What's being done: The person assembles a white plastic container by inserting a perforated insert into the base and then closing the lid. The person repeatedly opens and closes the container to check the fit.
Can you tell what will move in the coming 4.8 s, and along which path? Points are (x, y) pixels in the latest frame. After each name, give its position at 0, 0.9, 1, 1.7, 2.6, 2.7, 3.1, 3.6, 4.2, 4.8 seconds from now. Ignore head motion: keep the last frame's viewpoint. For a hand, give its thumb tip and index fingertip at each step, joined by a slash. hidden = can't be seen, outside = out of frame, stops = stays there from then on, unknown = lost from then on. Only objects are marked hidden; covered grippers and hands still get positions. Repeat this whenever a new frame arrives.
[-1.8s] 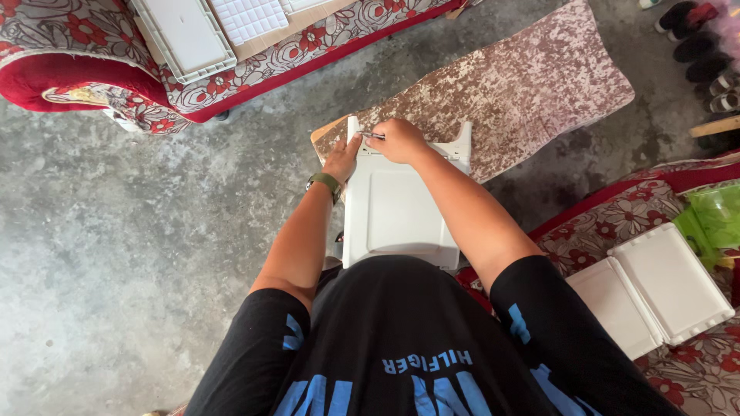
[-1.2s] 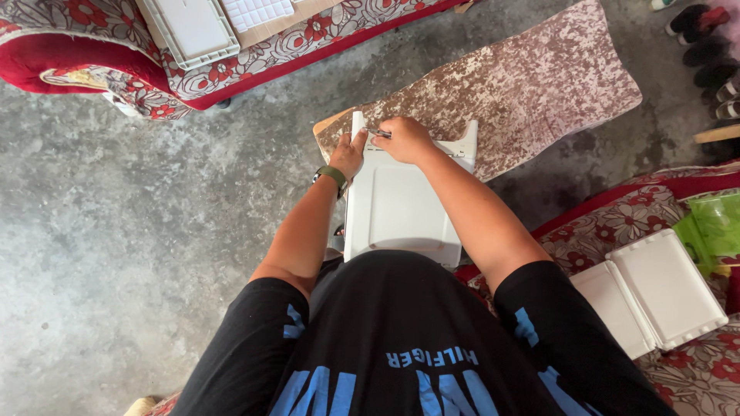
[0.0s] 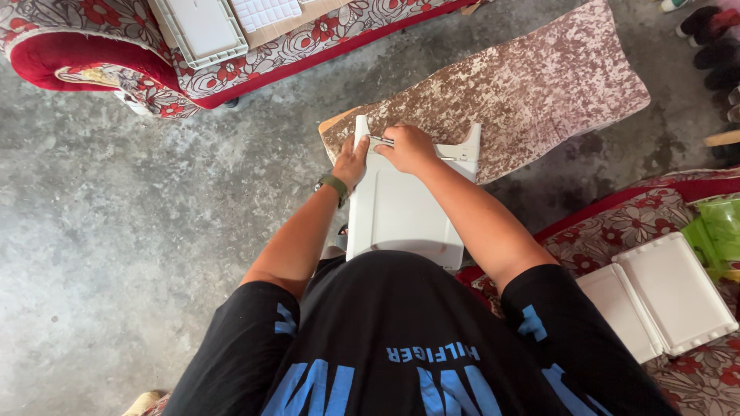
small metal hand tool: (383, 141) (386, 143) (394, 145) (487, 182) hidden hidden hidden (492, 125) (486, 137) (473, 201)
left hand: (363, 139)/(356, 137) (363, 150)/(350, 149) (368, 151)/(348, 145) (468, 164)/(462, 146) (465, 165)/(458, 151) (465, 165)/(459, 151) (466, 164)/(459, 152) (467, 164)/(458, 153) (459, 183)/(463, 164) (458, 167)/(461, 146)
right hand: (376, 149)/(393, 146) (377, 151)/(390, 146) (385, 153)/(391, 143) (487, 186)/(489, 183) (479, 160)/(491, 151) (478, 163)/(493, 148) (475, 166)/(492, 150) (486, 130)/(501, 146) (477, 134)/(474, 148) (467, 199)/(459, 206)

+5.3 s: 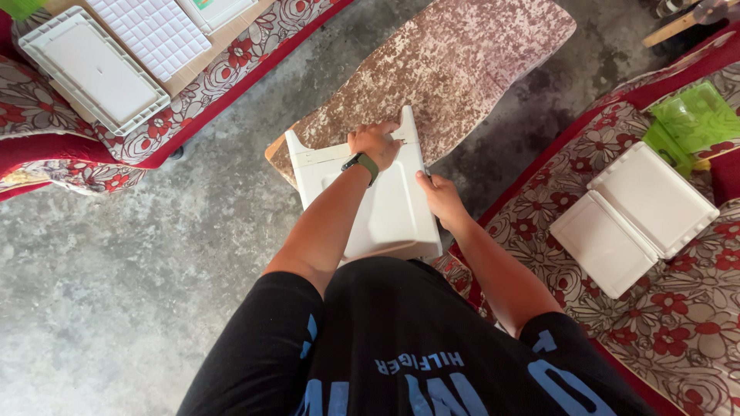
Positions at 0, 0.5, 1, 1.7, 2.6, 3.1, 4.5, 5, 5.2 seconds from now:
white plastic U-shaped container frame: (368, 193) (367, 192) (367, 193) (369, 192) (372, 195) (373, 195) (372, 198) (368, 182) (370, 169)
small metal hand tool: (427, 176) (418, 157) (408, 137) (436, 136) (408, 112) (410, 113) (432, 169) (434, 150) (426, 163)
left hand: (399, 142)/(396, 129) (400, 143)/(398, 129) (399, 144)/(396, 127) (402, 144)/(397, 128) (406, 164)/(398, 129) (407, 164)/(399, 133) (316, 206)/(307, 202) (315, 168)/(320, 177) (316, 149)/(324, 152)
right hand: (419, 174)/(415, 188) (425, 164)/(421, 176) (413, 141)/(427, 139) (422, 138)/(438, 125) (402, 115)/(407, 109) (403, 115)/(409, 111) (421, 166)/(424, 157) (417, 152)/(434, 137) (403, 166)/(423, 135)

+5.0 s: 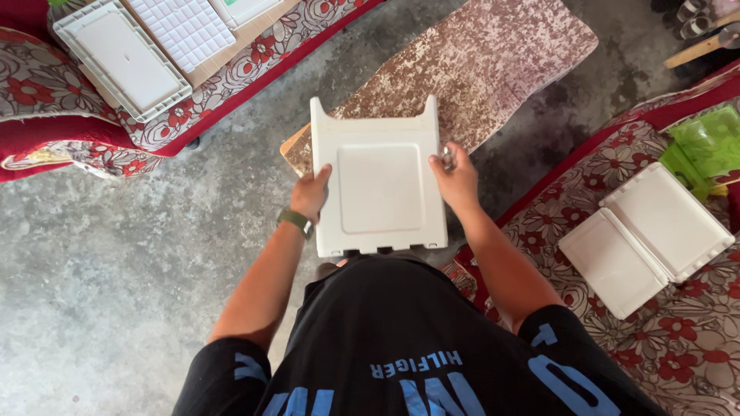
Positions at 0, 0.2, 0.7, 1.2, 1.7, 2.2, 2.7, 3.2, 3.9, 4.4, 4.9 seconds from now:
white plastic U-shaped container frame: (379, 185) (383, 172) (398, 144) (386, 129) (389, 120) (389, 152) (392, 147) (375, 141) stops
small metal hand tool: (447, 158) (439, 170) (413, 204) hidden hidden hidden (473, 87) (443, 75) (454, 93) hidden hidden
left hand: (329, 167)/(333, 176) (331, 149)/(339, 153) (382, 109)/(385, 113) (313, 185)/(279, 179) (337, 184)/(328, 190) (309, 155)/(294, 156) (322, 158)/(304, 160) (312, 168)/(295, 174) (331, 193)/(301, 181) (330, 194)/(301, 182) (330, 189)/(294, 182)
right hand: (430, 159)/(448, 145) (415, 172)/(438, 142) (414, 208)/(416, 166) (439, 153)/(446, 125) (453, 97)/(466, 89) (465, 104)/(487, 108) (461, 96)/(478, 93) (434, 85)/(445, 70) (445, 93)/(453, 93) (450, 89)/(460, 107) (448, 84)/(459, 92)

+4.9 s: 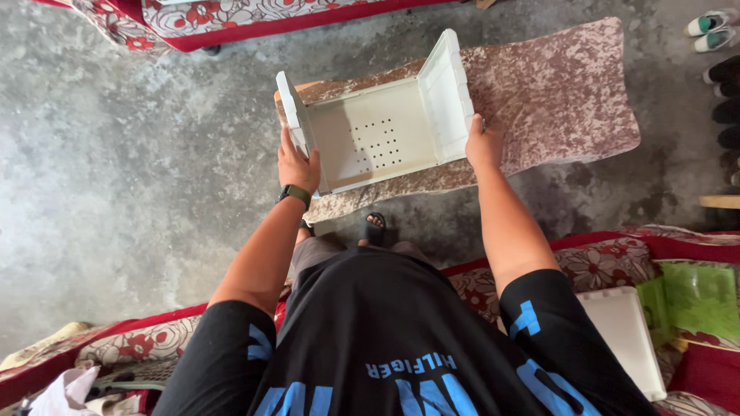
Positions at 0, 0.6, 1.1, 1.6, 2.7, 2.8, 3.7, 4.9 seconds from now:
white plastic U-shaped container frame: (375, 129) (376, 126) (378, 121) (382, 119) (377, 97) (364, 91) (392, 111) (377, 81)
left hand: (315, 151)/(283, 124) (318, 151)/(298, 113) (320, 156)/(296, 114) (308, 147)/(299, 108) (313, 153)/(312, 139) (313, 164)/(311, 151) (315, 140)/(324, 115) (280, 88)/(287, 68)
right hand: (477, 114)/(484, 126) (477, 115)/(475, 134) (445, 167)/(453, 167) (312, 186)/(337, 162) (362, 198)/(375, 193) (367, 201)/(378, 195) (348, 192)/(360, 189) (318, 149)/(331, 146)

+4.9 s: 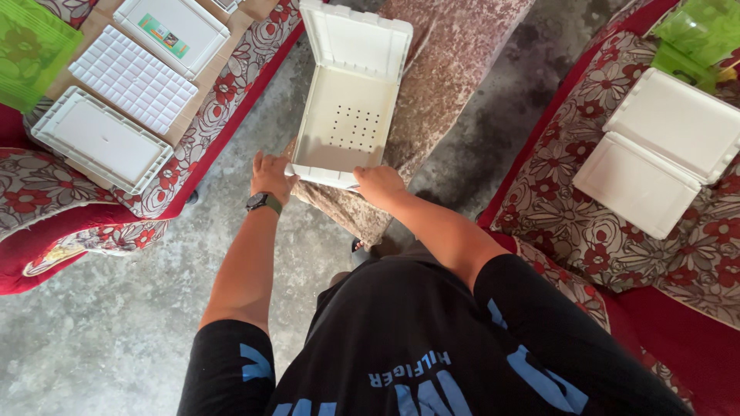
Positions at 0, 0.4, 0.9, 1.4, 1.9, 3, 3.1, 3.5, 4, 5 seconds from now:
white plastic U-shaped container frame: (350, 106) (358, 103) (380, 107) (378, 108) (379, 115) (371, 115) (369, 114) (374, 132) stops
small metal hand tool: hidden hidden (386, 191) (383, 195) (383, 197) (399, 198) (404, 193) hidden hidden hidden
left hand: (296, 177)/(288, 159) (317, 170)/(313, 153) (327, 167)/(324, 151) (356, 189)/(355, 168) (345, 187)/(335, 161) (376, 197)/(374, 197) (376, 194)/(375, 192) (404, 184)/(401, 183) (451, 154)/(458, 167) (479, 151)/(477, 153)
right hand: (357, 189)/(363, 179) (385, 183)/(395, 177) (387, 193)/(395, 184) (384, 199)/(391, 188) (379, 198)/(388, 188) (393, 198)/(400, 185) (398, 192)/(402, 183) (430, 176)/(430, 175) (459, 158)/(457, 158) (483, 147)/(479, 150)

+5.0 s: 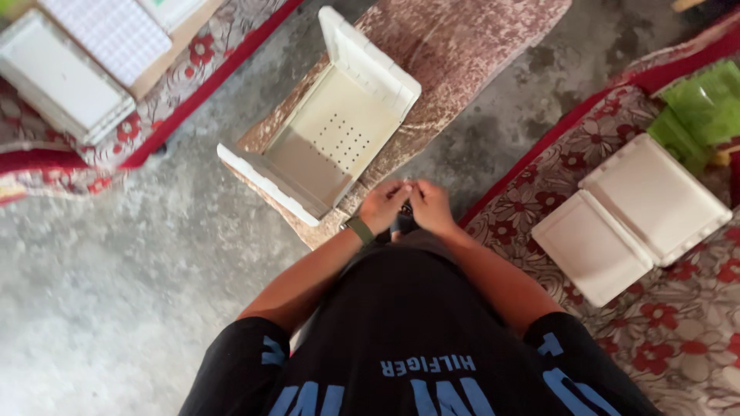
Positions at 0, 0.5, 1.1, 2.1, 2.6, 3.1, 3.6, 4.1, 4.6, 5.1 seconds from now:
small metal hand tool: hidden hidden (530, 169) (605, 133) (634, 119) hidden hidden hidden hidden hidden
flat white plastic panel: (591, 247) (591, 247) (591, 247) (591, 247) (609, 202) (604, 206) (616, 211) (695, 217) (704, 57) (461, 35)
left hand: (405, 188)/(406, 188) (427, 201)/(429, 205) (525, 151)/(528, 164) (638, 109)/(625, 118) (642, 106)/(629, 115) (640, 110)/(628, 117) (632, 108)/(621, 116) (624, 107)/(615, 117) (563, 105)/(563, 116) (382, 113)/(388, 117)
right hand: (410, 185)/(408, 185) (432, 206)/(424, 212) (549, 173)/(532, 183) (625, 208)/(604, 205) (622, 192)/(608, 188) (620, 197)/(604, 196) (636, 198)/(624, 199) (722, 205)/(704, 201) (713, 107)/(699, 105) (510, 103)/(498, 100)

